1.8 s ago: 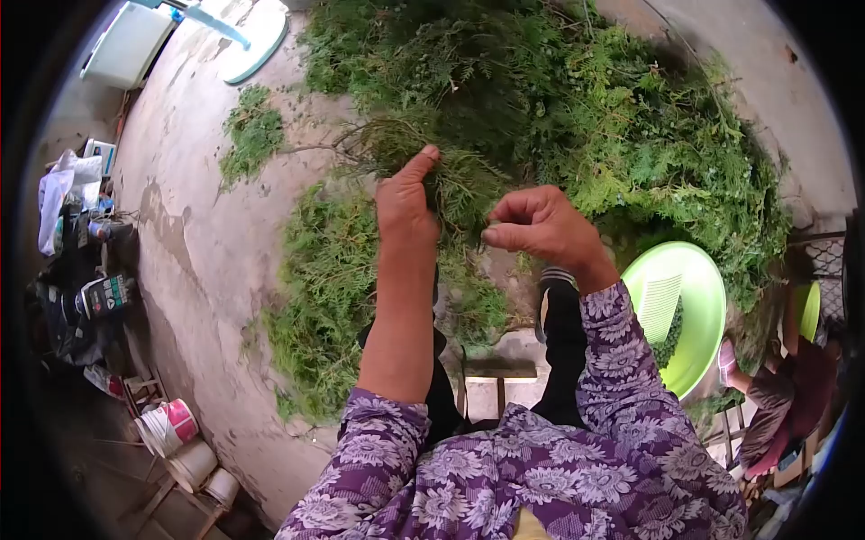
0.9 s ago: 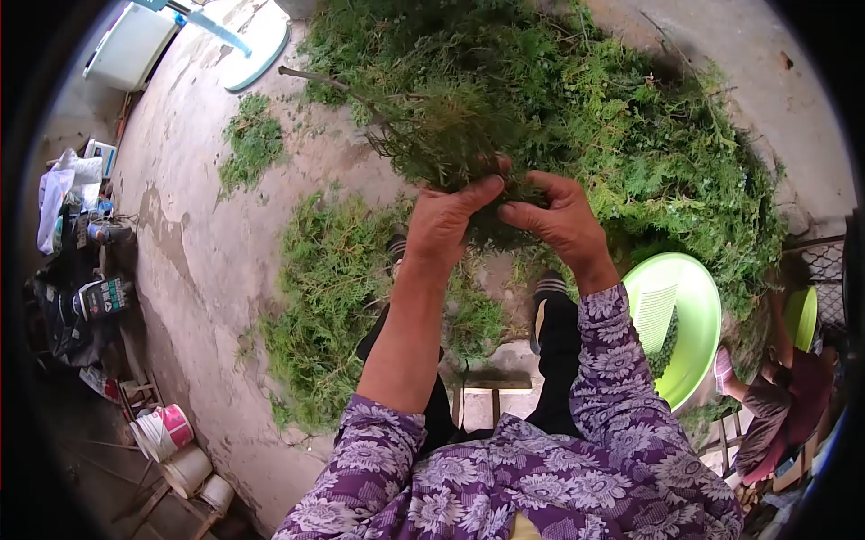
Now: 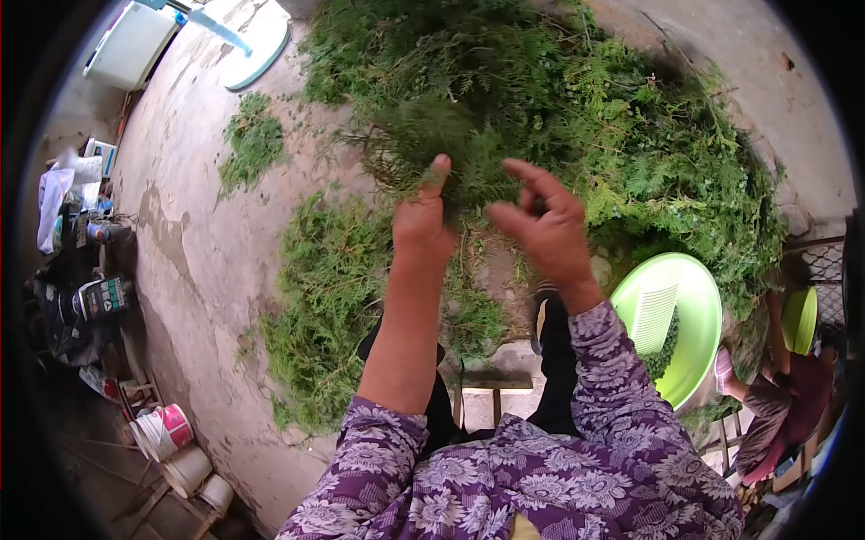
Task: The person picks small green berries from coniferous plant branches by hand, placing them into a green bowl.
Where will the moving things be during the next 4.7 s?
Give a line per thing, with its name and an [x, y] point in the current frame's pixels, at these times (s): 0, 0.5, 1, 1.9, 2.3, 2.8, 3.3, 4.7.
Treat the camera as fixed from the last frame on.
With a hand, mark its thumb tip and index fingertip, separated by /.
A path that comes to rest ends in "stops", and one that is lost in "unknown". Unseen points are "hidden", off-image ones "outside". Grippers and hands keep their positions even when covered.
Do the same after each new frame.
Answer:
green conifer branch: [430, 148] [442, 158] [453, 162] [452, 175] [437, 179] [463, 176] [450, 194] [455, 183]
left hand: [450, 156]/[444, 150] [429, 154]/[436, 144] [436, 155]/[452, 148] [431, 160]/[450, 160] [399, 158]/[408, 158] [430, 160]/[449, 155] [426, 167]/[442, 161] [407, 159]/[427, 154]
right hand: [502, 206]/[508, 168] [555, 173]/[547, 164] [508, 202]/[522, 193] [495, 234]/[510, 243] [537, 217]/[533, 221] [512, 198]/[516, 188] [517, 236]/[517, 252] [500, 218]/[484, 212]

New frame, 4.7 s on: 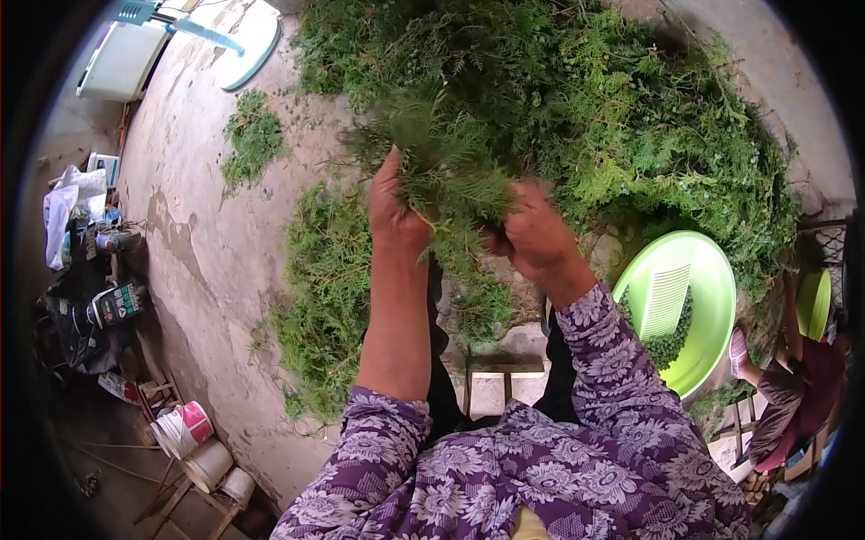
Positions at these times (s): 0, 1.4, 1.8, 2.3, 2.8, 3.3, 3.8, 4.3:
green conifer branch: [439, 169] [354, 156] [362, 166] [401, 149] [410, 123] [294, 295] stops
handful of small green berries: hidden [526, 210] [519, 210] [520, 205] [513, 204] [503, 205] [525, 173] [688, 263]
left hand: [390, 147]/[410, 140] [337, 163]/[341, 148] [340, 167]/[346, 149] [357, 143]/[368, 135] [349, 153]/[353, 151] [224, 219]/[242, 220] [308, 163]/[311, 162] [329, 177]/[330, 170]
right hand: [486, 203]/[469, 197] [518, 167]/[494, 175] [508, 170]/[485, 179] [515, 167]/[491, 175] [510, 168]/[488, 177] [506, 168]/[478, 179] [526, 146]/[501, 146] [677, 253]/[682, 248]

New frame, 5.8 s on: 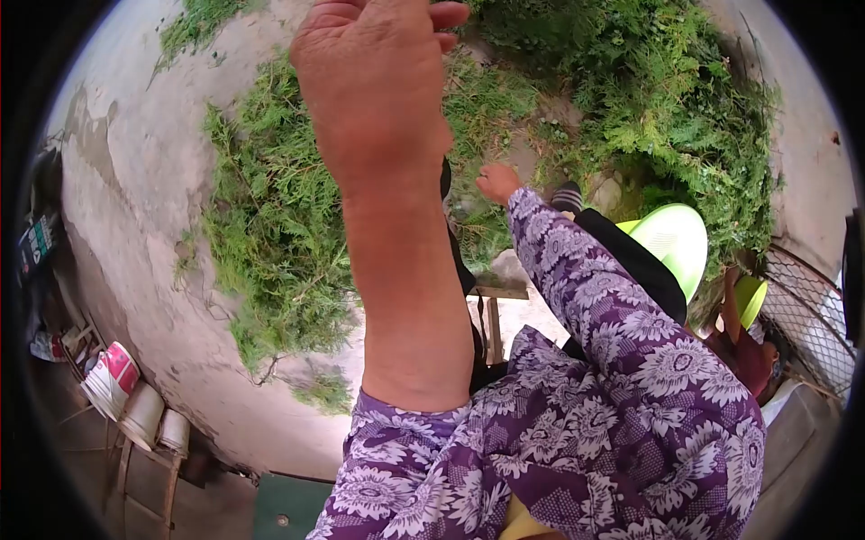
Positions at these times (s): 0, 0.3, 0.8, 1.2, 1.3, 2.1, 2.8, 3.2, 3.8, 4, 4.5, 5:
left hand: outside outside outside outside outside/[605, 24] [690, 226]/[685, 203] [690, 226]/[688, 198] [690, 218]/[686, 185] [689, 235]/[688, 198] [685, 237]/[684, 197] [672, 232]/[672, 188] [677, 244]/[677, 202]
right hand: [477, 182]/[481, 174] [481, 226]/[482, 218] [506, 193]/[499, 202] [433, 274]/[432, 270] [443, 255]/[443, 249] [471, 216]/[466, 209] [504, 145]/[504, 148] [508, 147]/[515, 144] [543, 143]/[542, 142] [568, 138]/[567, 138] [560, 131]/[563, 140] [562, 129]/[557, 126]

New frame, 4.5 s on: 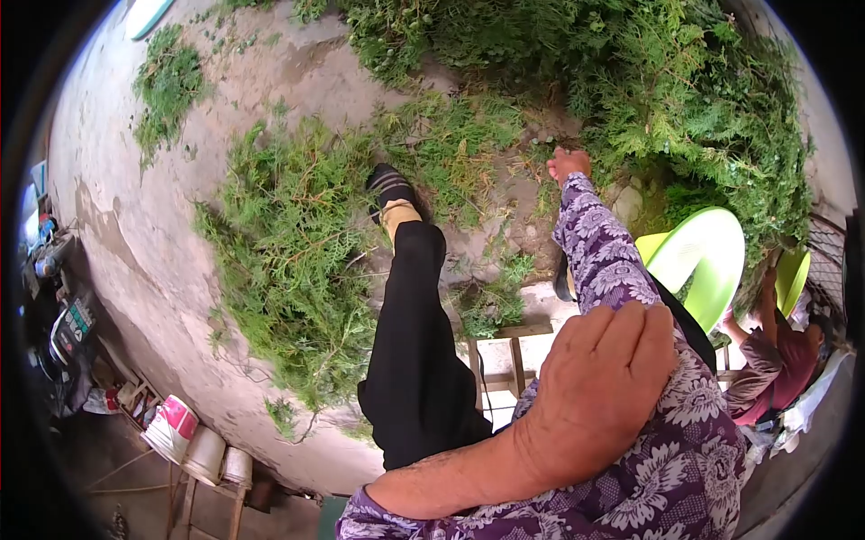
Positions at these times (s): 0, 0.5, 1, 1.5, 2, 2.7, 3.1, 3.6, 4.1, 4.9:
handful of small green berries: hidden [555, 160] [536, 158] [550, 161] [562, 163] hidden hidden hidden hidden hidden
left hand: [655, 361]/[660, 308] [664, 368]/[670, 317] [662, 373]/[670, 324] [651, 380]/[660, 331] [652, 378]/[659, 331] [649, 377]/[655, 331] [644, 377]/[650, 330] [681, 314]/[679, 280] [589, 256]/[621, 243] [622, 289]/[613, 277]
right hand: [558, 146]/[565, 154] [557, 150]/[552, 145] [547, 146]/[535, 144] [557, 141]/[556, 145] [559, 143]/[556, 143] [539, 142]/[541, 142] [528, 142]/[536, 141] [584, 161]/[569, 165] [712, 269]/[714, 266] [575, 196]/[578, 185]

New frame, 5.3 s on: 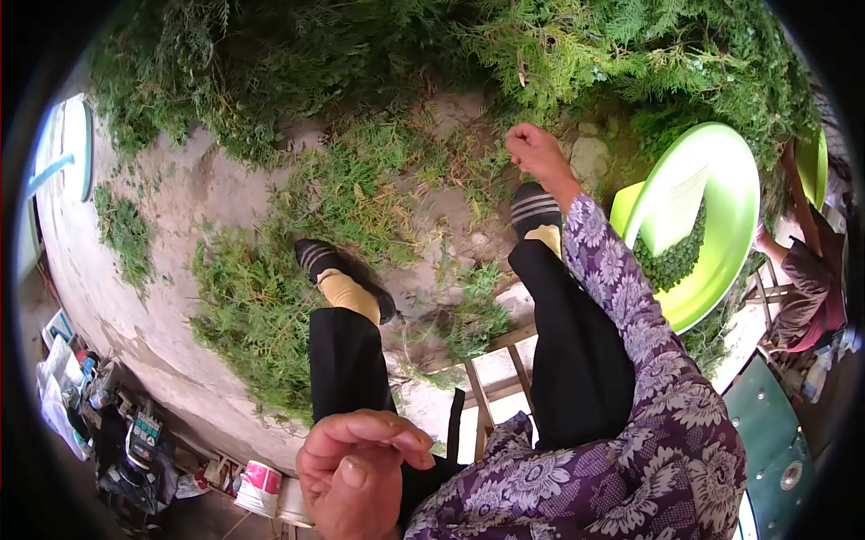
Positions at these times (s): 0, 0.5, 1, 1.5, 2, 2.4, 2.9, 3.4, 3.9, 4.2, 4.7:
handful of small green berries: hidden hidden hidden hidden hidden hidden [524, 132] [530, 154] [544, 154] [552, 153] [564, 153]
left hand: [343, 469]/[376, 425] [364, 458]/[394, 414] [390, 451]/[418, 406] [410, 422]/[432, 383] [423, 428]/[442, 388] [424, 430]/[445, 388] [426, 435]/[447, 393] [428, 426]/[448, 386] [446, 422]/[464, 381] [452, 417]/[466, 379] [440, 419]/[461, 380]
right hand: [509, 144]/[509, 146] [507, 148]/[508, 144] [483, 152]/[490, 152] [492, 167]/[493, 169] [543, 139]/[545, 143] [537, 140]/[538, 141] [509, 129]/[517, 126] [531, 139]/[526, 139] [549, 121]/[555, 124] [538, 125]/[543, 127] [562, 137]/[562, 138]

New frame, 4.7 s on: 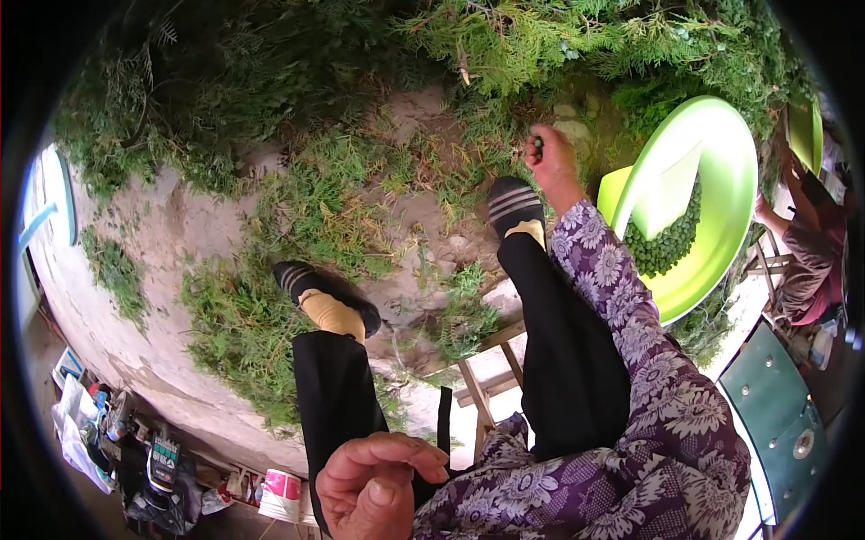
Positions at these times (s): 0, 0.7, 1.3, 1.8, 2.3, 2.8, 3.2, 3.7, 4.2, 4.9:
handful of small green berries: [538, 143] [524, 128] hidden hidden hidden hidden hidden hidden hidden hidden
left hand: [379, 491]/[406, 444] [382, 494]/[408, 445] [364, 512]/[396, 475] [357, 501]/[386, 466] [337, 501]/[364, 464] [345, 497]/[369, 460] [337, 493]/[363, 457] [335, 491]/[358, 455] [333, 515]/[357, 475] outside
right hand: [535, 126]/[534, 127] [511, 125]/[518, 122] [665, 225]/[663, 209] [346, 129]/[348, 120] [353, 158]/[351, 148] [327, 133]/[321, 122] [333, 113]/[333, 111] [333, 122]/[337, 113] [308, 261]/[317, 255] [703, 262]/[720, 239]

